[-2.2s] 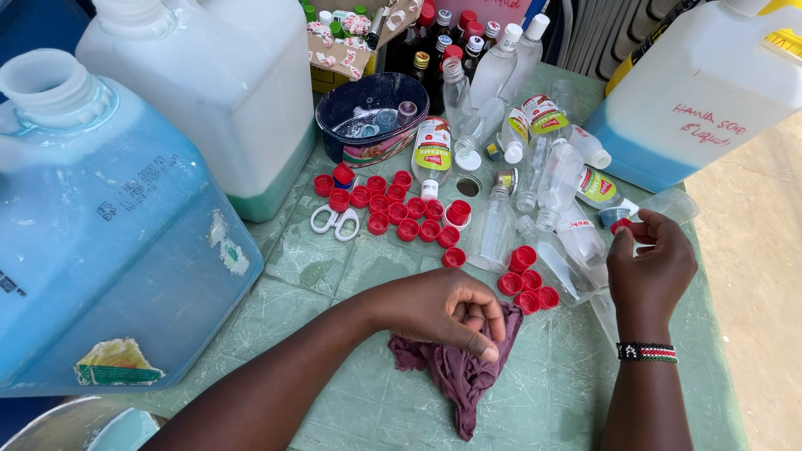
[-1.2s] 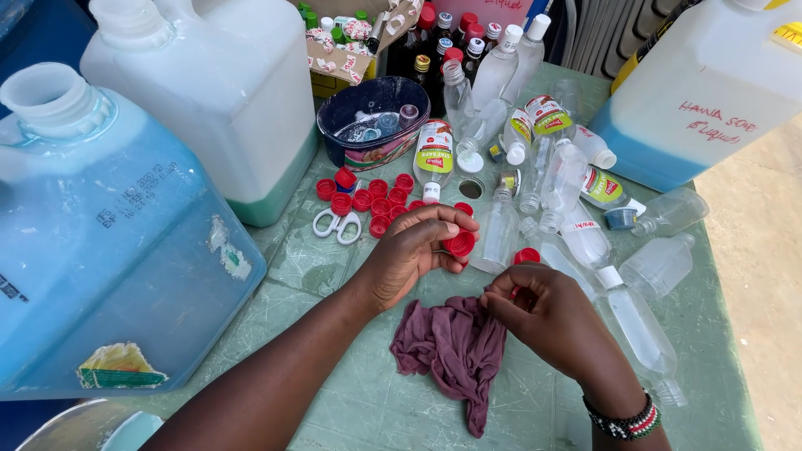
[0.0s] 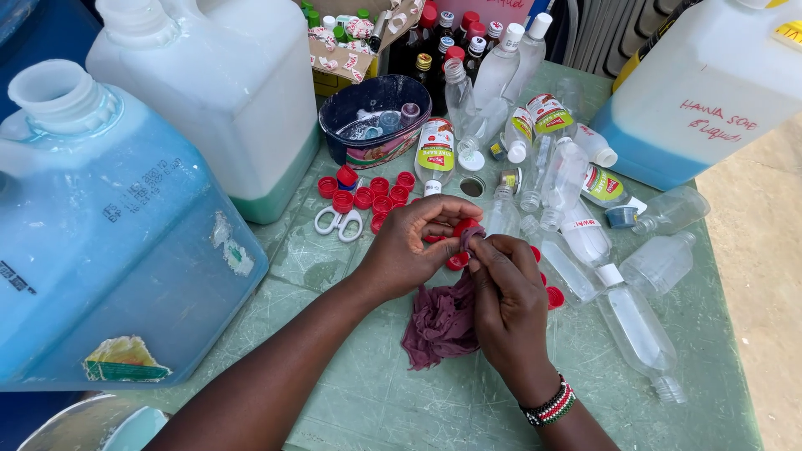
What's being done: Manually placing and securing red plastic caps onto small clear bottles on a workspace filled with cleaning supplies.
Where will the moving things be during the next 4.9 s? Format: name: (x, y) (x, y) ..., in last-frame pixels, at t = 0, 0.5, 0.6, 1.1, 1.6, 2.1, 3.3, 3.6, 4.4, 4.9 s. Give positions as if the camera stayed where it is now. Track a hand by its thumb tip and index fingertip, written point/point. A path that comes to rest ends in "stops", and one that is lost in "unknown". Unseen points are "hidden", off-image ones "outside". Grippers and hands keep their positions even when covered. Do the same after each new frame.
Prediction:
purple cloth rag: (441, 319) (442, 319) (440, 320) (441, 324) (440, 325) (443, 325) (470, 330) (472, 347) (468, 334) (461, 319)
red plastic bottle cap: (466, 229) (460, 234) (461, 233) (457, 239) (450, 246) (404, 195) hidden hidden hidden hidden
red plastic bottle cap: hidden hidden hidden hidden hidden hidden hidden (535, 273) (471, 231) (472, 248)
left hand: (465, 240)/(477, 213) (464, 251)/(474, 203) (461, 247)/(475, 203) (458, 257)/(473, 201) (457, 262)/(470, 199) (412, 208)/(413, 165) (484, 272)/(497, 261) (499, 332)/(501, 308) (477, 249)/(478, 213) (473, 259)/(486, 234)
right hand: (476, 264)/(469, 235) (491, 269)/(471, 238) (491, 273)/(466, 240) (487, 283)/(460, 249) (486, 276)/(459, 250) (488, 279)/(464, 248) (520, 254)/(527, 258) (544, 272)/(538, 265) (496, 262)/(509, 259) (492, 252)/(490, 248)

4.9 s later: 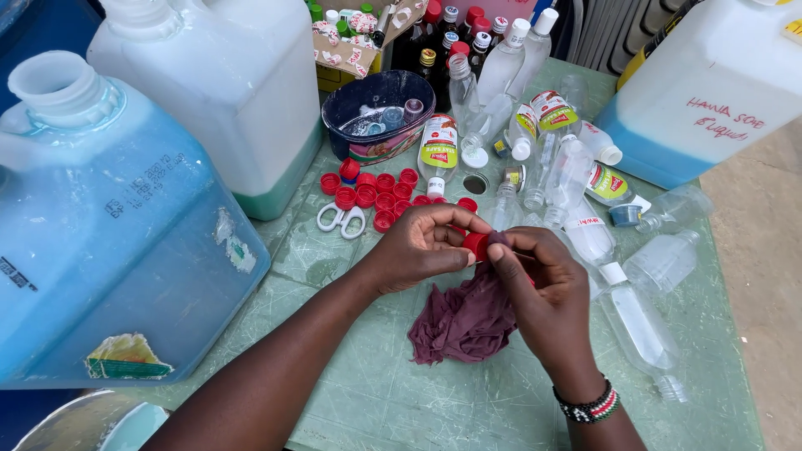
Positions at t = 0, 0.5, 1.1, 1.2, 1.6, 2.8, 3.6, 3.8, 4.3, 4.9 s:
purple cloth rag: (464, 317) (460, 324) (451, 325) (462, 321) (459, 323) (450, 334) (451, 314) (437, 332) (436, 329) (429, 340)
red plastic bottle cap: (475, 246) (468, 249) (484, 231) (492, 238) (494, 233) (386, 178) stops
red plastic bottle cap: (515, 282) (515, 282) (515, 282) (515, 282) (515, 282) (515, 282) (515, 282) (520, 283) (495, 250) (466, 234)
left hand: (475, 256)/(488, 232) (460, 253)/(482, 239) (478, 230)/(482, 242) (483, 238)/(487, 245) (485, 236)/(488, 241) (380, 187)/(388, 174) (464, 246)/(463, 261) (478, 264)/(476, 272) (485, 254)/(484, 252) (483, 254)/(471, 219)
right hand: (495, 250)/(493, 246) (473, 264)/(471, 274) (489, 254)/(494, 246) (507, 246)/(511, 235) (506, 247)/(510, 239) (472, 265)/(477, 259) (531, 271)/(537, 272) (517, 292)/(520, 288) (499, 263)/(484, 265) (446, 297)/(480, 258)

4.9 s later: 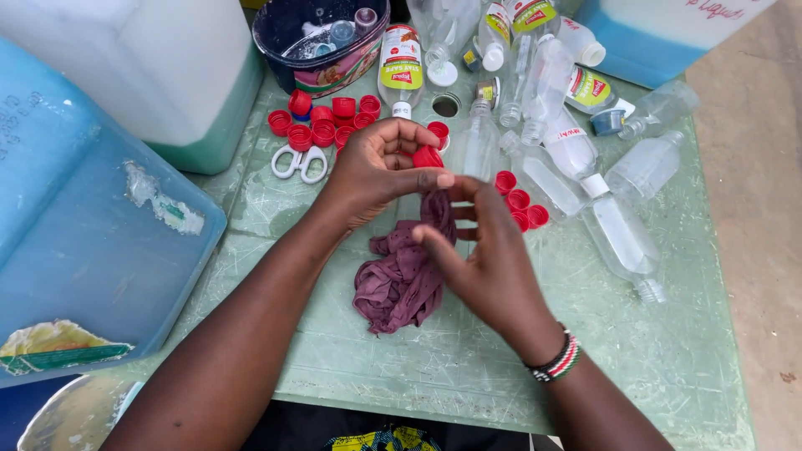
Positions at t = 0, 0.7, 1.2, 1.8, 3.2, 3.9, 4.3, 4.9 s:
purple cloth rag: (401, 278) (561, 357) (631, 345) (410, 337) (442, 259) (436, 263) (457, 277) (448, 262)
red plastic bottle cap: (427, 158) (422, 153) (423, 156) (412, 146) (293, 98) (288, 138) stops
left hand: (451, 179)/(435, 141) (445, 164)/(437, 143) (447, 168)/(437, 146) (431, 152)/(410, 136) (309, 98)/(285, 87) (426, 139)/(427, 141) (477, 265)/(476, 255) (456, 189)/(452, 186)
right hand: (413, 231)/(448, 184) (592, 384)/(582, 346) (645, 377)/(653, 363) (434, 299)/(426, 293) (447, 207)/(435, 196) (446, 223)/(430, 213) (496, 182)/(499, 177) (492, 200)/(493, 193)

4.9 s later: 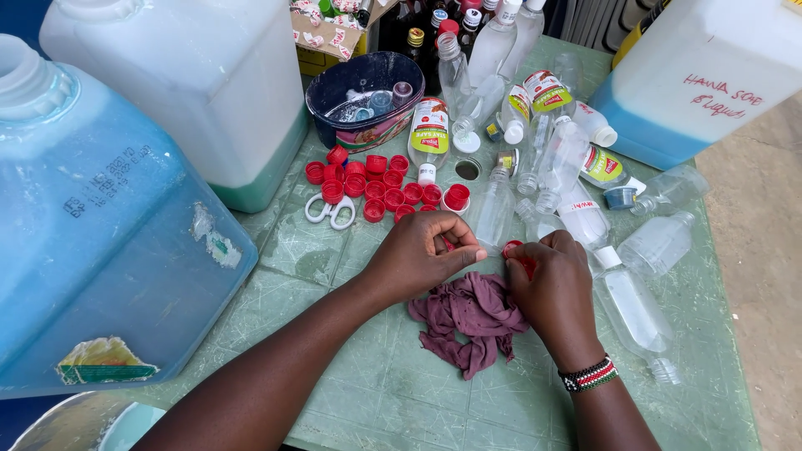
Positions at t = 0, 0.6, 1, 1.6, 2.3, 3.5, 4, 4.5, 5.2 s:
red plastic bottle cap: (514, 252) (475, 218) (472, 221) (478, 233) (481, 246) (480, 232) (484, 231) (493, 237) (356, 175)
left hand: (481, 252)/(477, 248) (474, 224)/(476, 203) (460, 221)/(487, 202) (482, 243)/(493, 219) (482, 256)/(496, 219) (486, 243)/(490, 223) (485, 248)/(488, 216) (486, 235)/(497, 222) (356, 189)/(365, 162)
right hand: (513, 264)/(513, 258) (482, 292)/(503, 267) (530, 290)/(526, 273) (477, 269)/(473, 236) (509, 250)/(500, 227) (481, 262)/(478, 235) (514, 262)/(504, 237) (497, 257)/(518, 244) (467, 287)/(482, 273)

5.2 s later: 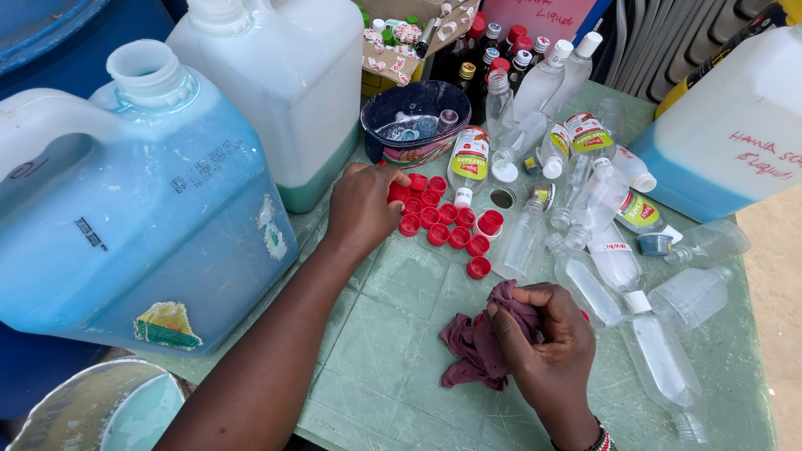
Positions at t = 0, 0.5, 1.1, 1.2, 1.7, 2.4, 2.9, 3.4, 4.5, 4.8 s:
purple cloth rag: (485, 341) (462, 356) (473, 358) (473, 357) (484, 335) (461, 343) (458, 337) (471, 353) (500, 331) (488, 332)
red plastic bottle cap: hidden (487, 324) (491, 324) (485, 327) (503, 277) (412, 214) (418, 204) hidden hidden hidden
red plastic bottle cap: hidden (558, 299) (558, 299) (558, 299) (558, 299) (558, 299) (558, 299) (563, 299) (514, 273) (515, 256)
left hand: (394, 205)/(407, 181) (500, 269)/(519, 266) (487, 327)/(501, 315) (480, 318)/(489, 320) (502, 278)/(514, 266) (398, 203)/(412, 202) (415, 199)/(416, 191) (530, 288)/(564, 288) (504, 274)/(503, 281) (508, 264)/(509, 265)
right hand: (494, 311)/(510, 299) (422, 398)/(434, 402) (423, 398)/(419, 396) (424, 395)/(412, 390) (525, 292)/(531, 266) (474, 305)/(475, 284) (456, 320)/(457, 299) (427, 373)/(423, 356) (535, 277)/(520, 262) (515, 284)/(520, 261)

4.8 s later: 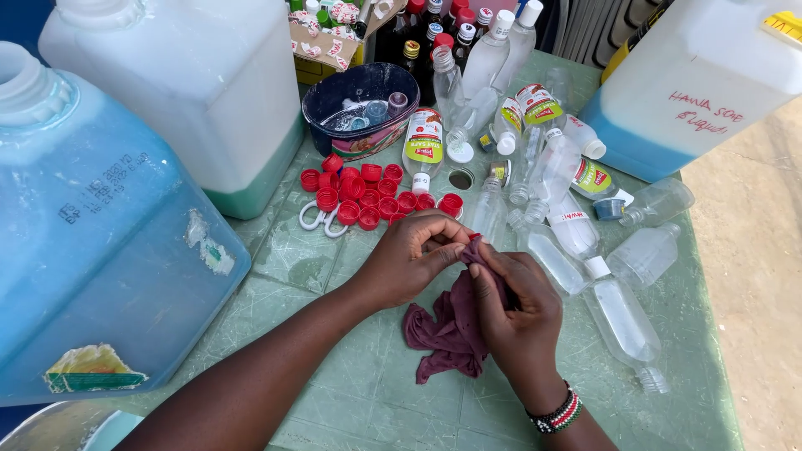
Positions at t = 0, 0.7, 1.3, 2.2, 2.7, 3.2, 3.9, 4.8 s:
purple cloth rag: (454, 321) (466, 315) (455, 324) (454, 326) (442, 333) (468, 337) (473, 388) (461, 367)
red plastic bottle cap: (474, 239) (478, 238) (469, 248) (333, 165) (321, 169) (307, 175) stops
red plastic bottle cap: (542, 294) (542, 294) (542, 294) (542, 294) (542, 294) (516, 279) (477, 258) (467, 262)
left hand: (468, 248)/(469, 249) (462, 242)/(473, 243) (470, 260)/(463, 240) (316, 185)/(335, 167) (296, 193)/(310, 154) (491, 291)/(488, 284) (483, 272)/(484, 243) (471, 237)/(474, 264)
right hand: (475, 269)/(478, 244) (507, 254)/(510, 233) (474, 271)/(467, 251) (482, 272)/(465, 260) (455, 287)/(435, 283) (527, 252)/(524, 265) (487, 264)/(494, 250) (479, 271)/(477, 263)

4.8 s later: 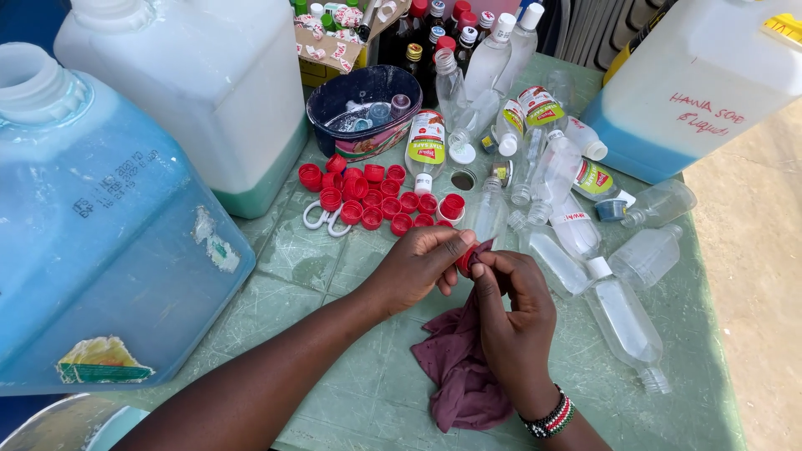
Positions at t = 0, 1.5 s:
red plastic bottle cap: (467, 261) (472, 241)
left hand: (471, 235)/(474, 263) (473, 248)/(484, 224)
right hand: (478, 269)/(477, 261) (510, 257)/(509, 252)

